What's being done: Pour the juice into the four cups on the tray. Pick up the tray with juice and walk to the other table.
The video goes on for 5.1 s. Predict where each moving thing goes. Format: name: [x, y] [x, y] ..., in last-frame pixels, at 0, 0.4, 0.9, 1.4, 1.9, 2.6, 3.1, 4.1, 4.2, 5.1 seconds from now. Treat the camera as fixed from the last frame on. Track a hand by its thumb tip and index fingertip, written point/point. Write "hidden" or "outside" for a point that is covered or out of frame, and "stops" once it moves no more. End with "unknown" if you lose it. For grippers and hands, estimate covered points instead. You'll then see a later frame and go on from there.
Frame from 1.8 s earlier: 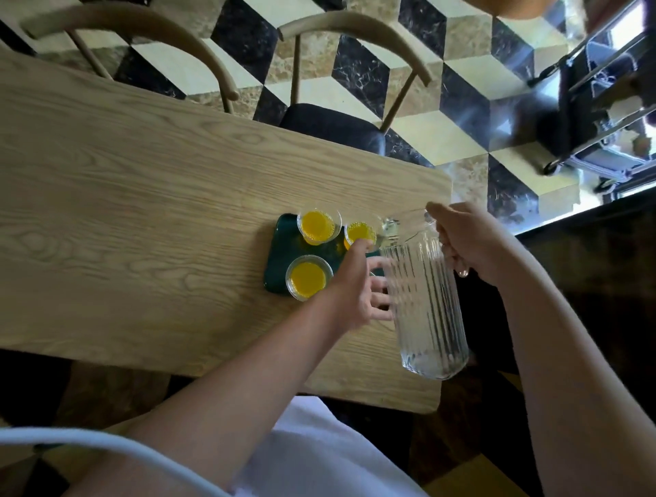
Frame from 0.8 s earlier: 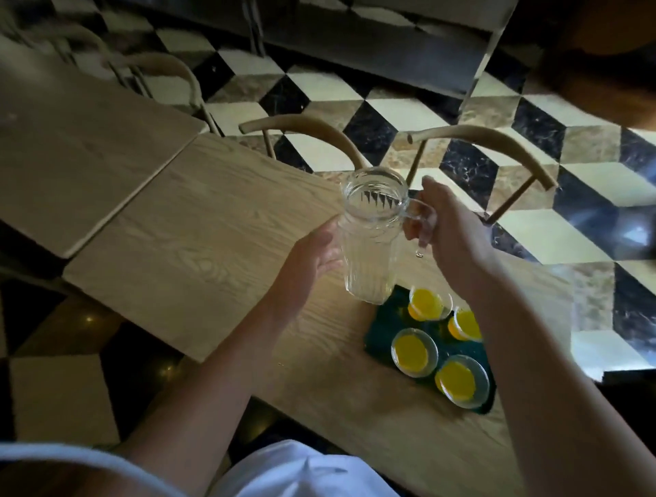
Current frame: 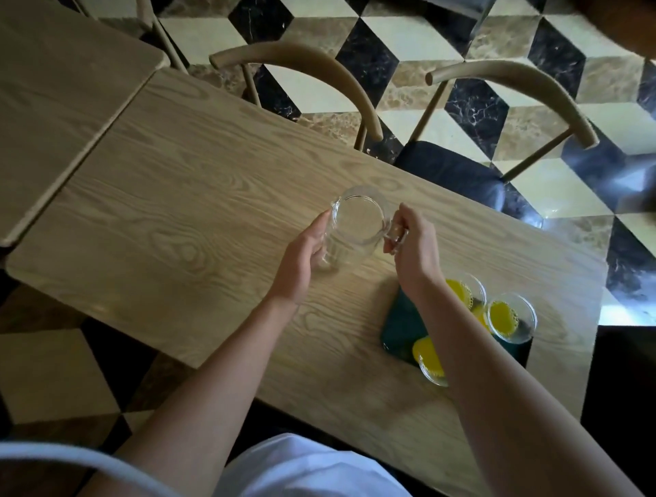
dark green tray with four plastic cups: [451, 336] [451, 336] [451, 336] [451, 336] [451, 336] [451, 336] [452, 335] [456, 345] [466, 348] outside
left hand: [323, 232]/[341, 212] [317, 238]/[329, 213] [317, 232]/[331, 211] [313, 192]/[321, 184] [446, 348]/[452, 334] [394, 328]/[381, 300] [391, 310]/[393, 287] [385, 328]/[391, 296] [390, 329]/[396, 296] [514, 311]/[556, 262]
right hand: [400, 206]/[394, 237] [394, 212]/[388, 239] [393, 211]/[388, 235] [420, 211]/[408, 218] [559, 365]/[563, 340] [528, 398]/[533, 384] [518, 373]/[527, 352] [532, 395]/[536, 361] [544, 398]/[547, 363] outside

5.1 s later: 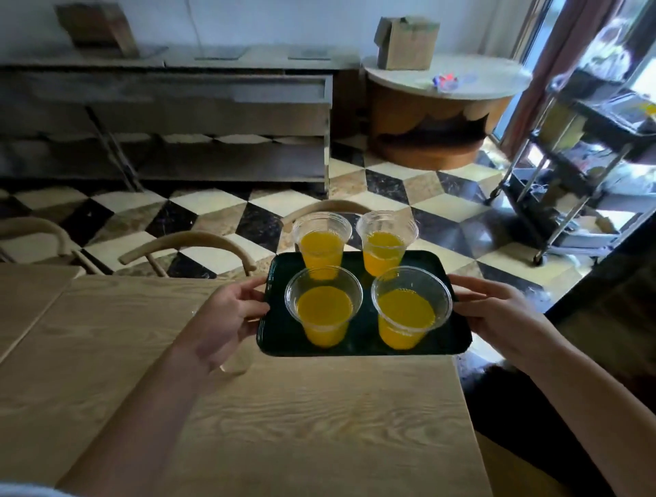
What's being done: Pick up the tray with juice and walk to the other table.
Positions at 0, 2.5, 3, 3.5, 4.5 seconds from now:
dark green tray with four plastic cups: [363, 303] outside hidden hidden hidden

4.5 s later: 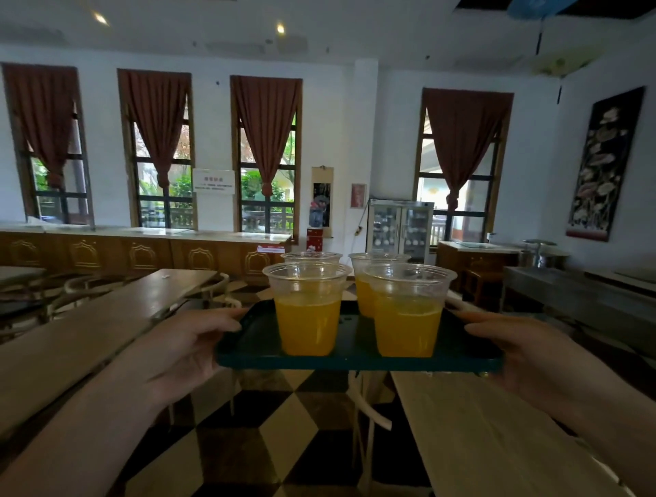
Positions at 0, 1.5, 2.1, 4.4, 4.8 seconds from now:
dark green tray with four plastic cups: [359, 338] [302, 241] [316, 237] [384, 239] [386, 235]
left hand: [243, 326]/[268, 314] [269, 234]/[277, 231] [291, 232]/[295, 231] unknown
right hand: [464, 329]/[445, 316] [333, 240]/[328, 235] [339, 234]/[338, 232] [393, 237]/[395, 234] [392, 239]/[396, 237]

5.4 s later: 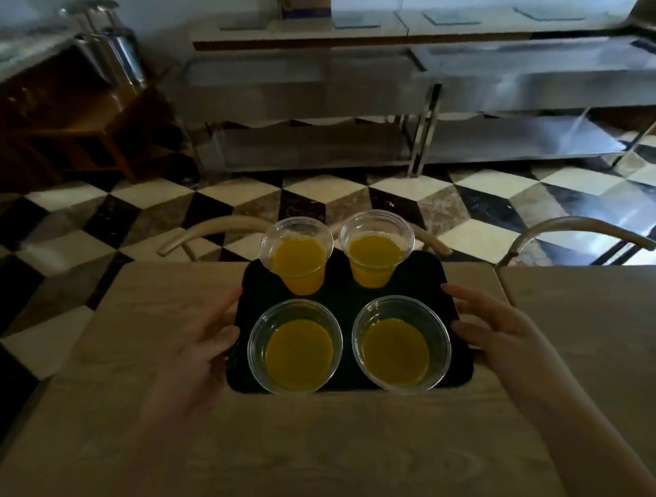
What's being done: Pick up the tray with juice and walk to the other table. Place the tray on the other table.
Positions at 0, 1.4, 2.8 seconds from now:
dark green tray with four plastic cups: [347, 320] [316, 384] [292, 380]
left hand: [242, 327]/[246, 290] [256, 399]/[260, 377] [233, 392]/[238, 371]
right hand: [456, 322]/[443, 288] [379, 393]/[370, 369] [353, 393]/[342, 375]

